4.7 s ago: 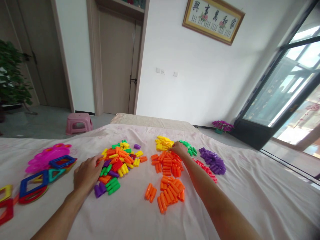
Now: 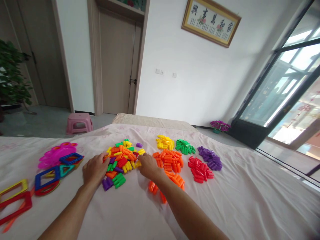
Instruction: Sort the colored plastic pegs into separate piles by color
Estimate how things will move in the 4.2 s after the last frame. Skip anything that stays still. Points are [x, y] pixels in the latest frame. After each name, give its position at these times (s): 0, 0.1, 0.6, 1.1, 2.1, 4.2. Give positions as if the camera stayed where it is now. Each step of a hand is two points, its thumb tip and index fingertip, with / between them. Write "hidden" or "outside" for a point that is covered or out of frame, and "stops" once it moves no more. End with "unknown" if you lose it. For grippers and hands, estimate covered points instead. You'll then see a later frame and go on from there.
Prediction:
yellow peg: [138, 163] [142, 158] [160, 138] hidden hidden hidden
yellow peg: [142, 152] [142, 152] [142, 152] [142, 152] [160, 137] hidden
purple peg: [139, 145] [139, 145] [139, 145] [139, 145] [139, 145] [207, 152]
right hand: [141, 165]/[139, 160] [143, 161]/[142, 154] [156, 145]/[158, 140] [152, 145]/[151, 144] [160, 142]/[159, 141] [209, 152]/[205, 150]

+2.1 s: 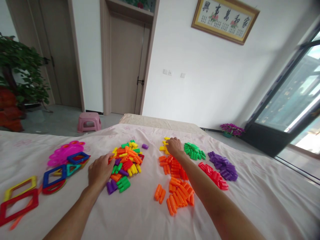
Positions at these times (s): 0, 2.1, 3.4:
purple peg: [145, 146] [220, 159] hidden
right hand: [167, 145]/[166, 143] [222, 160]/[218, 157] [141, 214]/[136, 200]

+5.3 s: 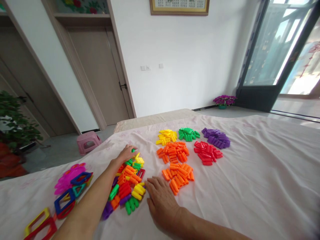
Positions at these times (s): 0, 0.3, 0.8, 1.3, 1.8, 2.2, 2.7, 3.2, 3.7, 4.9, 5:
pile of mixed-color pegs: [126, 183] [125, 193] [124, 194] [130, 185] [126, 187] stops
yellow peg: hidden hidden hidden hidden [139, 163] [139, 163] [139, 161] [153, 137] [158, 135] hidden hidden
left hand: [137, 153]/[137, 151] [136, 158]/[135, 160] [115, 214]/[117, 177] [138, 208]/[134, 179] [109, 171]/[111, 169] stops
right hand: [149, 200]/[143, 184] [149, 199]/[143, 185] [142, 211]/[141, 184] [151, 199]/[145, 181] [150, 203]/[138, 187] [146, 171]/[138, 164] [141, 164]/[135, 163] [154, 136]/[154, 137] [159, 134]/[158, 132] [147, 168]/[141, 168] [147, 169]/[143, 169]

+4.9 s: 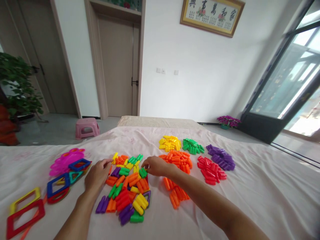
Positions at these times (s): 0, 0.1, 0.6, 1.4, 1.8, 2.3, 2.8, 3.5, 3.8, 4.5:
yellow peg: [146, 169] [147, 169] [171, 140] hidden hidden hidden hidden hidden hidden hidden
green peg: [143, 173] [143, 173] [143, 173] [143, 173] [143, 173] [176, 147] hidden hidden hidden hidden
green peg: [139, 158] [139, 158] [139, 158] [139, 158] [139, 158] [139, 158] [139, 158] [139, 158] [139, 158] [149, 156]
right hand: [148, 171]/[142, 169] [148, 172]/[144, 171] [173, 142]/[173, 140] [165, 147]/[162, 145] [147, 178]/[139, 168] [177, 151]/[175, 144] unknown

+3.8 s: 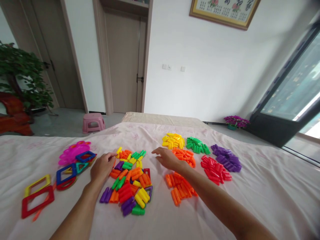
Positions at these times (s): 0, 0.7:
green peg: [142, 154] [153, 153]

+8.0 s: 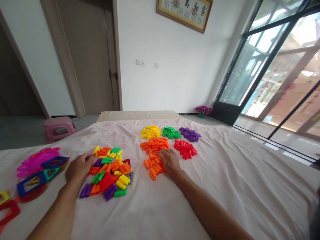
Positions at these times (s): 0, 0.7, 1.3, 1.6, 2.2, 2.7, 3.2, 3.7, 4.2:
orange peg: [125, 168] [125, 168] [125, 168] [125, 168] [125, 168] [124, 168] [163, 137] [163, 140] [162, 140]
right hand: [160, 154]/[158, 154] [153, 161]/[152, 159] [173, 147]/[167, 149] [179, 145]/[172, 145] [148, 164]/[143, 163] [127, 172]/[119, 163] [161, 139]/[161, 135] [161, 141]/[161, 137] [166, 138]/[164, 136]

